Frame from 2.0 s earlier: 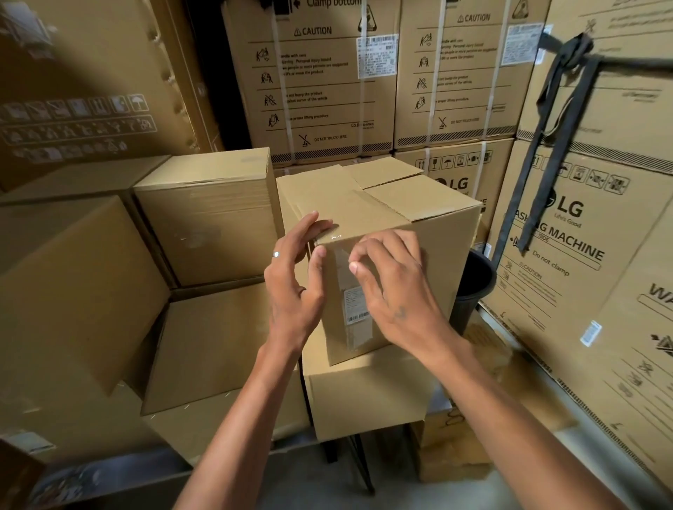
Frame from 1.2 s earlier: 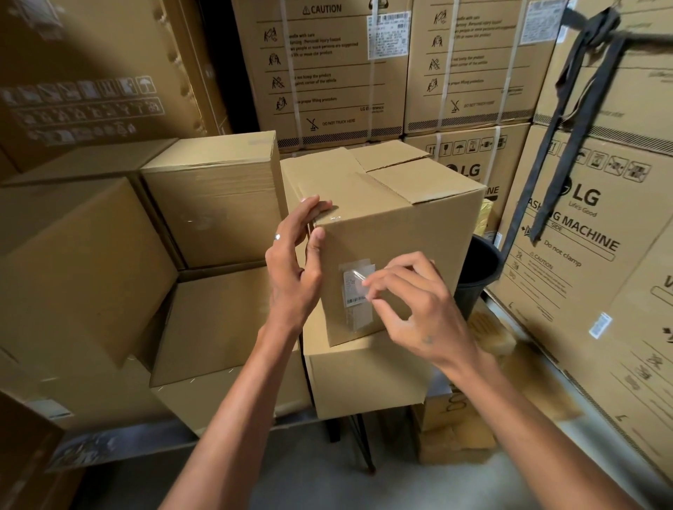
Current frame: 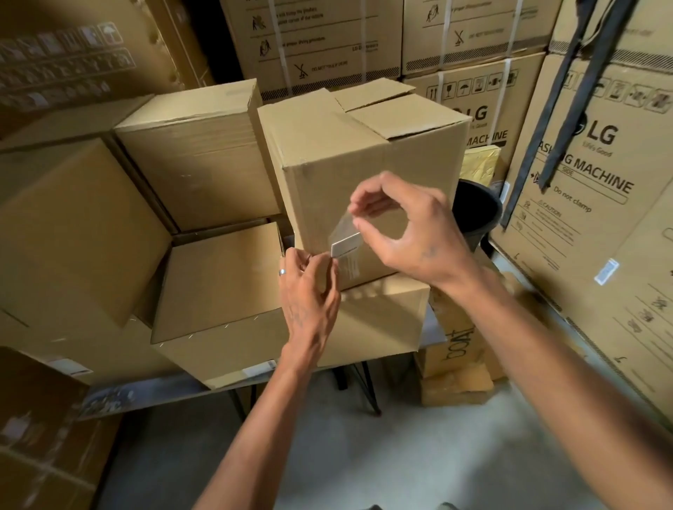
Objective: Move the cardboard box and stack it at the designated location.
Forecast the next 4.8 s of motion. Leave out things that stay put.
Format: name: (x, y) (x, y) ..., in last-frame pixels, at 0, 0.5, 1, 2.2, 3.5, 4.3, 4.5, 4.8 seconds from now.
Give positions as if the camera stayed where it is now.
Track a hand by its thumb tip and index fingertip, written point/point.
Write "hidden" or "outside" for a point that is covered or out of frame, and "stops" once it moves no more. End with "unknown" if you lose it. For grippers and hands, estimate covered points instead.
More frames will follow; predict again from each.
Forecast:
white barcode label with clear tape: (346, 246) (346, 248) (355, 268) (482, 297) (447, 203) (442, 221) (446, 214) (450, 216)
left hand: (335, 260)/(330, 260) (335, 263)/(333, 272) (346, 287)/(346, 292) (465, 317)/(472, 321) (450, 229)/(452, 217) (451, 221)/(452, 209) stops
right hand: (362, 217)/(361, 202) (353, 182)/(347, 170) (359, 201)/(354, 190) (487, 300)/(507, 271) (455, 200)/(457, 195) (448, 215)/(446, 215) (448, 212)/(445, 215) (448, 206)/(449, 211)

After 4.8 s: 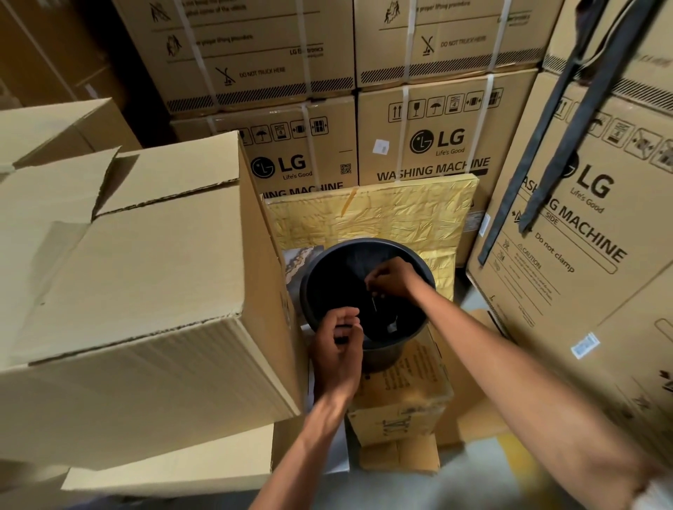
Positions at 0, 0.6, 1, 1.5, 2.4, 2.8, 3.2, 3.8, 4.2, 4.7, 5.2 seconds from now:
cardboard box with folded top flaps: (147, 310) (147, 310) (147, 310) (147, 310) (147, 310) (147, 310) (147, 310) (168, 317) (168, 333) (213, 307) (242, 326)
plain cardboard box: (184, 465) (184, 465) (184, 465) (184, 465) (184, 465) (184, 465) (184, 465) (184, 465) (184, 465) (206, 493) outside
white barcode label with clear tape: (373, 298) (385, 301) (363, 299) (353, 299) hidden hidden hidden hidden hidden hidden hidden
left hand: (353, 327)/(356, 312) (346, 335)/(350, 320) (352, 337)/(355, 325) (352, 336)/(355, 324) (355, 334)/(356, 319) (359, 343)/(359, 317) (300, 450)/(311, 434) (71, 502)/(4, 432) outside outside/(47, 448) outside/(55, 467)
right hand: (372, 283)/(372, 290) (367, 283)/(364, 271) (361, 278)/(364, 284) (367, 283)/(367, 284) (353, 277)/(366, 287) (360, 293)/(361, 296) (318, 297)/(309, 313) (166, 435)/(275, 331) (215, 445)/(266, 372) (300, 421)/(307, 380) (332, 442)/(336, 396)

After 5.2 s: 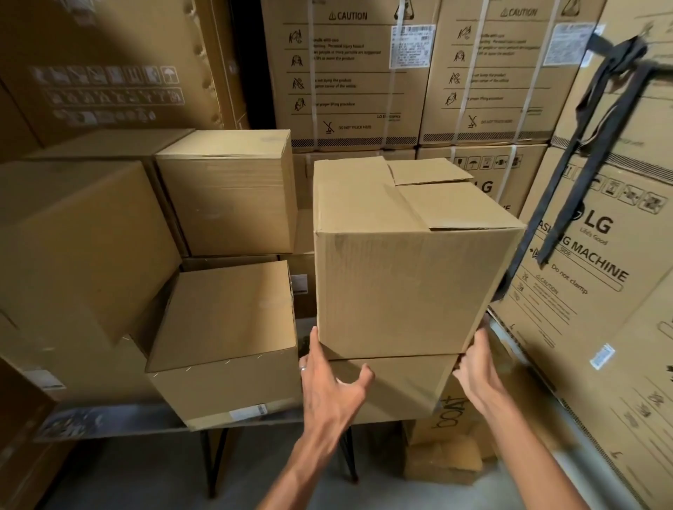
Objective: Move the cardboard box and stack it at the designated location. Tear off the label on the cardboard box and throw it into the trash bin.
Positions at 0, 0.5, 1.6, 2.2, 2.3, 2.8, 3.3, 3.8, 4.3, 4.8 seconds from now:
cardboard box with folded top flaps: (408, 261) (382, 259) (300, 268) stops
plain cardboard box: (389, 389) (371, 388) (339, 367) stops
taped cardboard box: (303, 263) (303, 263) (303, 263) (303, 263) (303, 263) (357, 238) (351, 228) (389, 185) (474, 173) (521, 202)
white barcode label with clear tape: (300, 283) hidden hidden hidden hidden hidden hidden hidden (425, 138) (469, 156)
left hand: (370, 367)/(311, 324) (346, 359)/(293, 332) (425, 371)/(419, 348) (446, 257)/(416, 248) (435, 249)/(405, 244) (412, 232)/(369, 246) (375, 235)/(348, 257) (410, 214)/(384, 223) (457, 191)/(431, 206) (516, 211)/(480, 215)
right hand: (487, 314)/(463, 314) (454, 317)/(428, 322) (423, 295)/(397, 316) (454, 217)/(431, 241) (445, 209)/(419, 234) (366, 207)/(370, 210) (359, 216)/(364, 209) (416, 192)/(427, 177) (493, 224)/(499, 196) (579, 207)/(539, 215)

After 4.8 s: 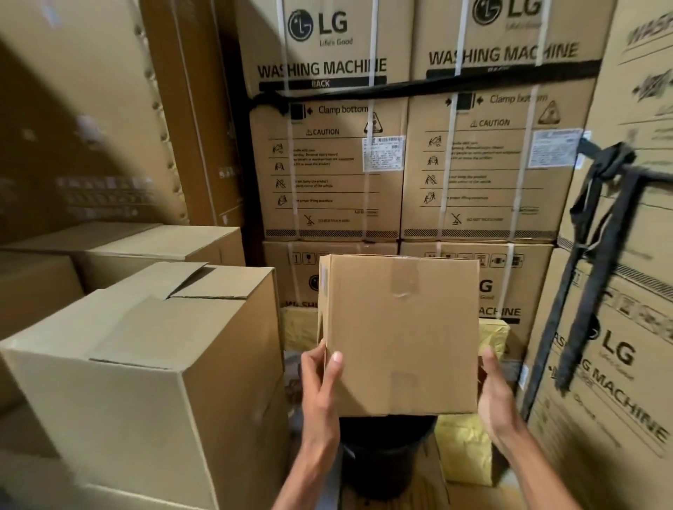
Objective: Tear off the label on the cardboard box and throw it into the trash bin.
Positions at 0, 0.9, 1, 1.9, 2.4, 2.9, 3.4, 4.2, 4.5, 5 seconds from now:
taped cardboard box: (400, 334) (355, 409) (348, 418) outside hidden outside outside outside outside outside
white barcode label with clear tape: (323, 279) (381, 304) (377, 312) (440, 428) hidden outside outside outside outside outside
left hand: (340, 355)/(335, 347) outside/(282, 348) outside/(241, 340) outside/(220, 364) (116, 384)/outside outside outside outside outside outside
right hand: (479, 349)/(462, 345) (519, 427)/(486, 439) (527, 441)/(491, 450) outside unknown

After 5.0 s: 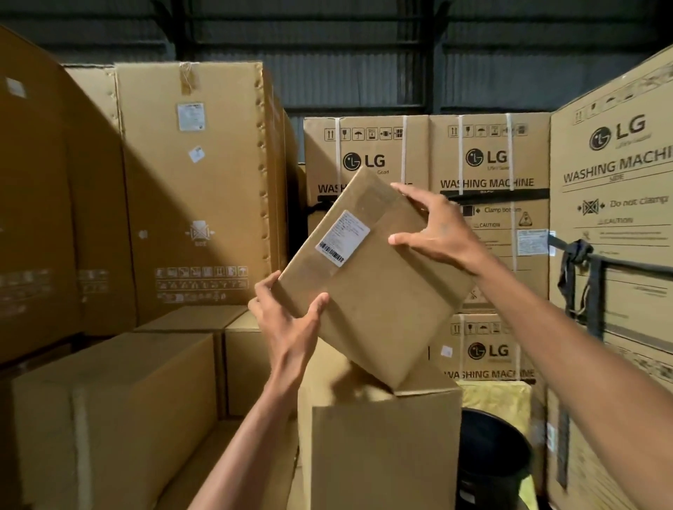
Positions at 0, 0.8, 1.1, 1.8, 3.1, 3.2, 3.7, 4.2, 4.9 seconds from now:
taped cardboard box: (375, 279) (385, 312) stops
white barcode label with clear tape: (343, 239) (337, 303) (337, 311) (337, 311) (329, 327) (330, 326) (349, 352) (392, 410) (513, 455)
left hand: (325, 296)/(279, 273) (332, 374)/(306, 372) (328, 323)/(303, 290) (303, 253)/(318, 233) (302, 256)/(320, 232) (304, 256)/(319, 231) (315, 277)/(316, 233) (324, 323)/(326, 261) (486, 433)/(481, 398)
right hand: (391, 242)/(395, 184) (369, 262)/(346, 227) (365, 276)/(356, 240) (309, 328)/(354, 278) (329, 307)/(335, 295) (329, 318)/(339, 295) (357, 361)/(375, 307) (402, 410)/(425, 345) (517, 447)/(524, 422)

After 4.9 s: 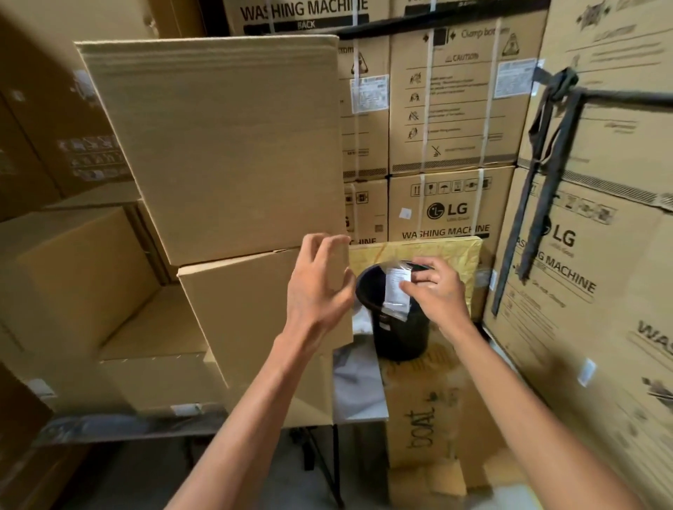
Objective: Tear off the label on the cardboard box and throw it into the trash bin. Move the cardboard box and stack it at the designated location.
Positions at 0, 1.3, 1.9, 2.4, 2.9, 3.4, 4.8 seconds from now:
cardboard box with folded top flaps: (263, 313) (263, 313) (263, 313) (263, 313) (266, 306) (265, 302) (290, 272)
plain cardboard box: (300, 391) (300, 391) (300, 391) (300, 391) (282, 396) (286, 393) (303, 358)
taped cardboard box: (231, 152) (231, 152) (231, 152) (231, 152) (220, 151) (211, 148) (255, 139)
left hand: (351, 273)/(351, 242) (392, 322)/(386, 299) (373, 359)/(372, 332) (250, 361)/(200, 349) (196, 331)/(196, 317) (198, 337)/(207, 333) (248, 309)/(242, 287)
right hand: (401, 285)/(412, 263) (409, 294)/(410, 289) (382, 301)/(379, 310) (328, 301)/(349, 297) (305, 306)/(339, 306) (294, 321)/(342, 327) (305, 303)/(337, 305)

